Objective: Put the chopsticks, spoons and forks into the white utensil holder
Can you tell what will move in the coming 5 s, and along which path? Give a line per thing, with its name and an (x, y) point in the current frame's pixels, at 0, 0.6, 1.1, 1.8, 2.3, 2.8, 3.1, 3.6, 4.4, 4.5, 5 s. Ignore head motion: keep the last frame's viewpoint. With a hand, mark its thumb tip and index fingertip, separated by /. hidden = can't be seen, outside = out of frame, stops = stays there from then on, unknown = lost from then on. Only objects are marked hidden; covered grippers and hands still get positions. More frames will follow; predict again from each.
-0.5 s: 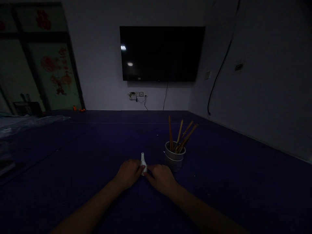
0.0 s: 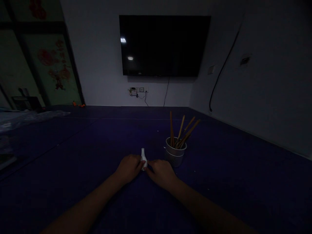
white ceramic soup spoon: (144, 159) (144, 159) (144, 159) (144, 159) (144, 159) (144, 159) (144, 159) (144, 158) (145, 147) (151, 150) (179, 138)
left hand: (144, 161)/(140, 166) (144, 160)/(140, 166) (144, 160)/(140, 166) (144, 161)/(141, 166) (144, 161)/(141, 166) (144, 160)/(141, 166) (144, 160)/(140, 165) (143, 160)/(140, 163) (147, 157)/(146, 161) (149, 160)/(146, 163) (147, 159)/(148, 149)
right hand: (145, 167)/(147, 167) (146, 167)/(148, 169) (145, 167)/(148, 168) (145, 167)/(146, 167) (146, 167)/(147, 167) (146, 167)/(147, 167) (146, 167)/(147, 167) (146, 167)/(146, 166) (151, 158)/(146, 152) (153, 155)/(148, 150) (176, 140)/(175, 147)

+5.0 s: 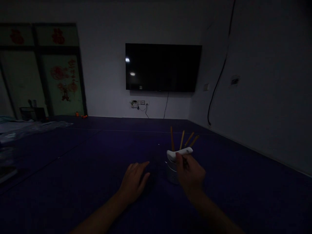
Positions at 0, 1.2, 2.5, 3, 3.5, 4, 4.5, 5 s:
white ceramic soup spoon: (179, 153) (173, 154) (172, 157) stops
left hand: (148, 174)/(149, 164) (147, 174)/(150, 167) (148, 173)/(151, 169) (148, 180)/(152, 168) (154, 191)/(157, 184) (151, 188)/(157, 178) (149, 181)/(154, 172) (147, 179)/(153, 174)
right hand: (176, 156)/(175, 163) (170, 156)/(172, 161) (172, 152)/(176, 158) (141, 198)/(146, 192) (141, 192)/(146, 192) (140, 188)/(146, 187) (150, 178)/(149, 176) (183, 156)/(196, 149)

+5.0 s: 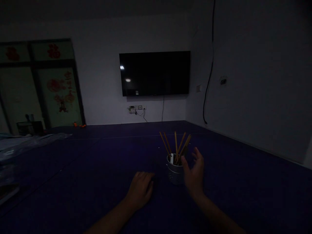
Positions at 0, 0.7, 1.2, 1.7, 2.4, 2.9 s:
white ceramic soup spoon: (172, 159) (172, 159) (155, 170) (126, 154) (122, 153) (121, 153)
white utensil holder: (176, 170) (173, 166) (153, 176) (121, 161) (117, 161) (116, 162)
left hand: (151, 183)/(156, 177) (156, 186)/(154, 171) (160, 190)/(153, 165) (127, 165)/(116, 157) (124, 165)/(114, 160) (123, 162)/(104, 155)
right hand: (183, 157)/(194, 149) (165, 166)/(186, 152) (148, 184)/(167, 156) (156, 176)/(154, 175) (154, 180)/(157, 192) (154, 180)/(157, 193)

